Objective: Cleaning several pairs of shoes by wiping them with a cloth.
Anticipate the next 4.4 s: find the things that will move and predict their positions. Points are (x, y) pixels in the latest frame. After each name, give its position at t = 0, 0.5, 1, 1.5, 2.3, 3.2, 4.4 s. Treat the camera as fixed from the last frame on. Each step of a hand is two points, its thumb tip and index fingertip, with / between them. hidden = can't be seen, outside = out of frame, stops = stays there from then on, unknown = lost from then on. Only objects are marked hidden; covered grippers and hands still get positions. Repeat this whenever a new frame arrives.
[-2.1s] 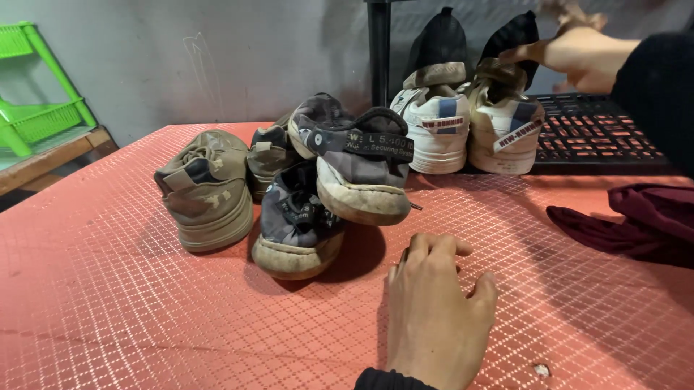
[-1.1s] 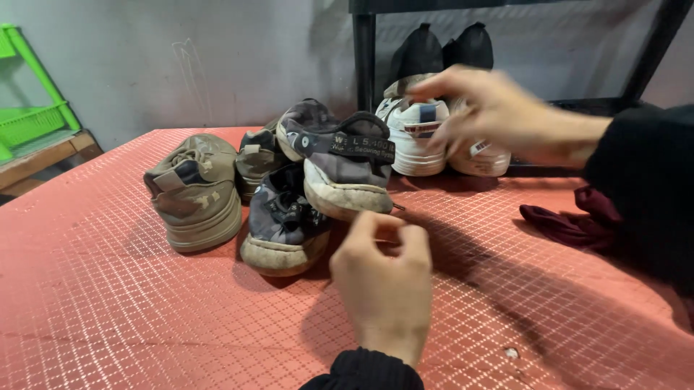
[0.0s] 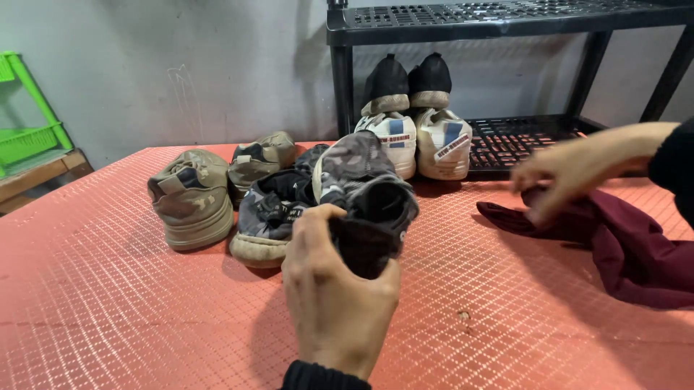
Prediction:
gray camouflage sneaker: (363, 195) (426, 264) (434, 258) (451, 258) (459, 237) (465, 251) (462, 238)
maroon cloth: (607, 238) (530, 184) (528, 223) (532, 240) (536, 242) (549, 248) (541, 237)
left hand: (386, 260)/(339, 211) (380, 257)/(369, 244) (387, 252)/(380, 235) (406, 245)/(391, 214) (429, 228)/(405, 201) (447, 249)/(425, 212) (430, 231)/(405, 213)
right hand: (535, 221)/(510, 198) (506, 147)/(514, 133) (505, 205)/(491, 187) (446, 214)/(433, 205) (540, 232)/(546, 228) (460, 231)/(449, 199) (561, 166)/(541, 169)

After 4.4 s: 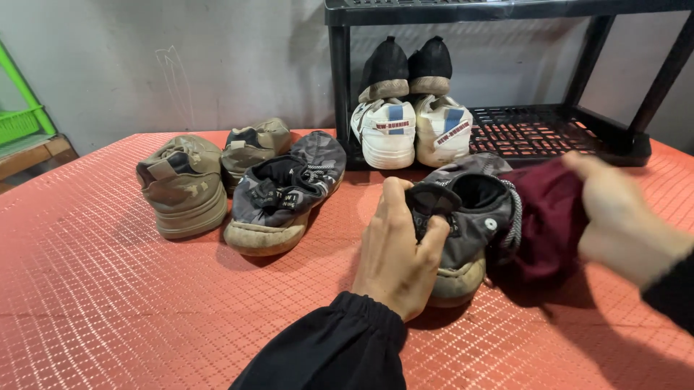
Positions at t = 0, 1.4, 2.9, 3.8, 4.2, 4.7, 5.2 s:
gray camouflage sneaker: (466, 222) (473, 230) (476, 228) hidden hidden (517, 129) (515, 125)
gray camouflage sneaker: (284, 194) (284, 194) (284, 194) (284, 194) (284, 194) (305, 178) (301, 185)
maroon cloth: (544, 222) (522, 149) (594, 208) stops
left hand: (436, 214)/(410, 197) (447, 264)/(457, 226) (361, 201)/(356, 189) (340, 205)/(334, 197) (340, 201)/(334, 189) (297, 199)/(271, 185) (317, 227)/(247, 175)
right hand: (564, 151)/(543, 155) (478, 160)/(483, 127) (560, 212)/(568, 181) unknown

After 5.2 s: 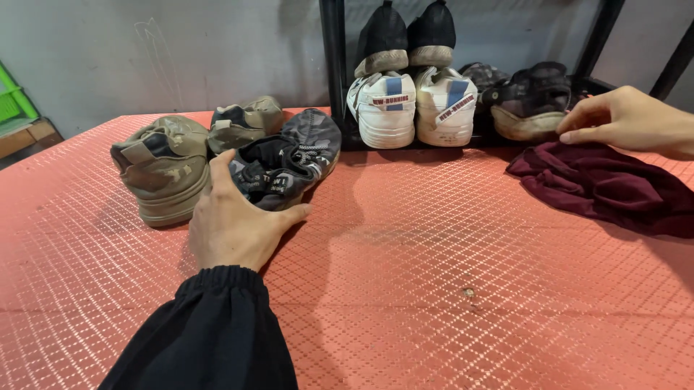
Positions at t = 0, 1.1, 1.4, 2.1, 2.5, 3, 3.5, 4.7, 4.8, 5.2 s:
gray camouflage sneaker: (284, 163) (294, 201) (315, 208) (383, 228) (422, 226) (465, 201) (439, 211) (556, 237) (556, 237) (534, 229)
maroon cloth: (605, 186) (597, 201) (516, 167) (489, 179) (595, 200) (577, 205) (531, 231) (643, 197) (665, 205) (593, 159)
left hand: (306, 209)/(228, 153) (259, 258)/(254, 192) (258, 266)/(270, 212) (313, 266)/(337, 222) (338, 260)/(360, 215) (429, 245)/(425, 192) (435, 247)/(415, 149) (398, 175)/(376, 158) (402, 175)/(384, 157) (381, 191)/(370, 166)
right hand: (566, 139)/(564, 137) (530, 169)/(529, 166) (483, 109)/(479, 120) (438, 143)/(414, 132) (515, 169)/(509, 167) (582, 172)/(572, 171) (513, 168)/(502, 163) (605, 185)/(559, 149) (603, 189)/(550, 161) (603, 149)/(607, 143)

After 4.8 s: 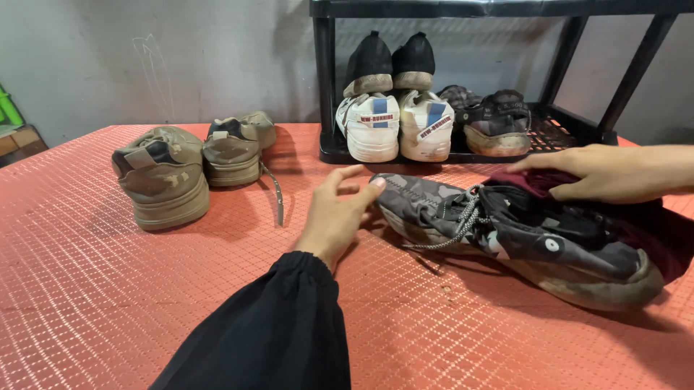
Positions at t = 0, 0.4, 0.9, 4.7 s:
gray camouflage sneaker: (515, 241) (498, 234) (433, 223) (556, 129)
maroon cloth: (602, 211) (544, 173) (574, 260) (589, 219)
left hand: (381, 183)/(365, 168) (362, 199)/(353, 177) (310, 196)/(304, 175) (237, 197)/(236, 184)
right hand: (550, 197)/(508, 174) (549, 163)/(553, 159) (508, 188)/(498, 192) (575, 177)/(580, 183)

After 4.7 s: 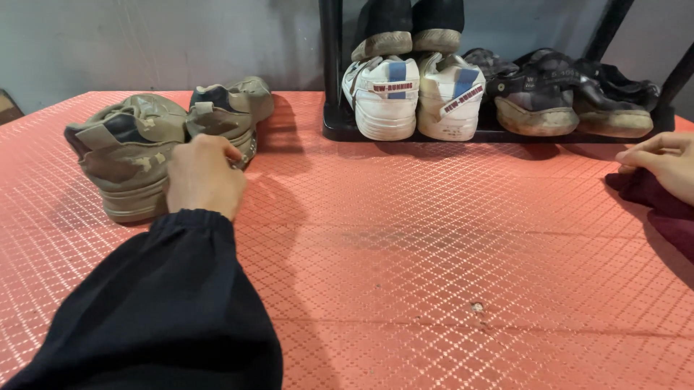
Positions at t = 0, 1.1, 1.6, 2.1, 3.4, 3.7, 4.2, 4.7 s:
maroon cloth: (661, 206) (661, 206) (661, 206) (661, 206) (660, 211) (650, 216) (604, 262) (638, 224)
tan lace-up sneaker: (230, 114) (230, 114) (230, 114) (254, 99) (155, 193) (262, 255) (432, 242) (465, 238)
left hand: (236, 173)/(234, 157) (196, 144)/(188, 126) (257, 144)/(187, 104) (280, 133)/(198, 79) (185, 274)/(173, 193) (229, 319)/(271, 214) (364, 301)/(406, 188) (364, 300)/(400, 193)
right hand: (626, 153)/(631, 160) (631, 148)/(633, 156) (622, 151)/(624, 159) (618, 151)/(614, 159) (663, 221)/(647, 194) (636, 170)/(615, 149) (493, 182)/(469, 171) (612, 182)/(601, 152)

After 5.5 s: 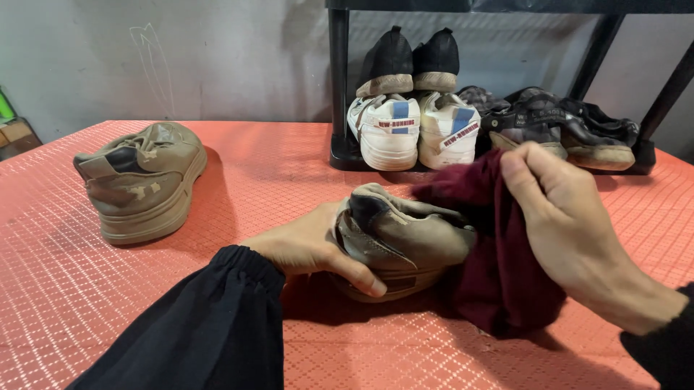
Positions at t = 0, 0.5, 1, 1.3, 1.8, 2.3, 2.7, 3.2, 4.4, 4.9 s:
maroon cloth: (504, 244) (488, 229) (560, 209) (563, 224) (562, 237) (482, 249) (507, 260) (507, 234) (530, 205) (598, 234)
tan lace-up sneaker: (407, 244) (413, 242) (445, 242) (434, 241) (442, 252) (411, 272) (420, 276) (396, 225) (390, 207) (390, 206)
left hand: (378, 296)/(409, 221) (374, 292)/(402, 217) (373, 291)/(399, 220) (349, 289)/(376, 215) (395, 342)/(417, 207) (370, 377)/(385, 189) outside/(452, 223) (487, 324)/(446, 187) (284, 185)/(271, 182) (267, 181)/(265, 181)
right hand: (503, 176)/(503, 194) (497, 266)/(465, 220) (534, 176)/(539, 163) (530, 203)/(520, 183) (556, 202)/(544, 192) (464, 207)/(450, 202) (468, 209)/(449, 208) (498, 193)/(468, 184) (496, 196)/(506, 181) (547, 192)/(550, 150)

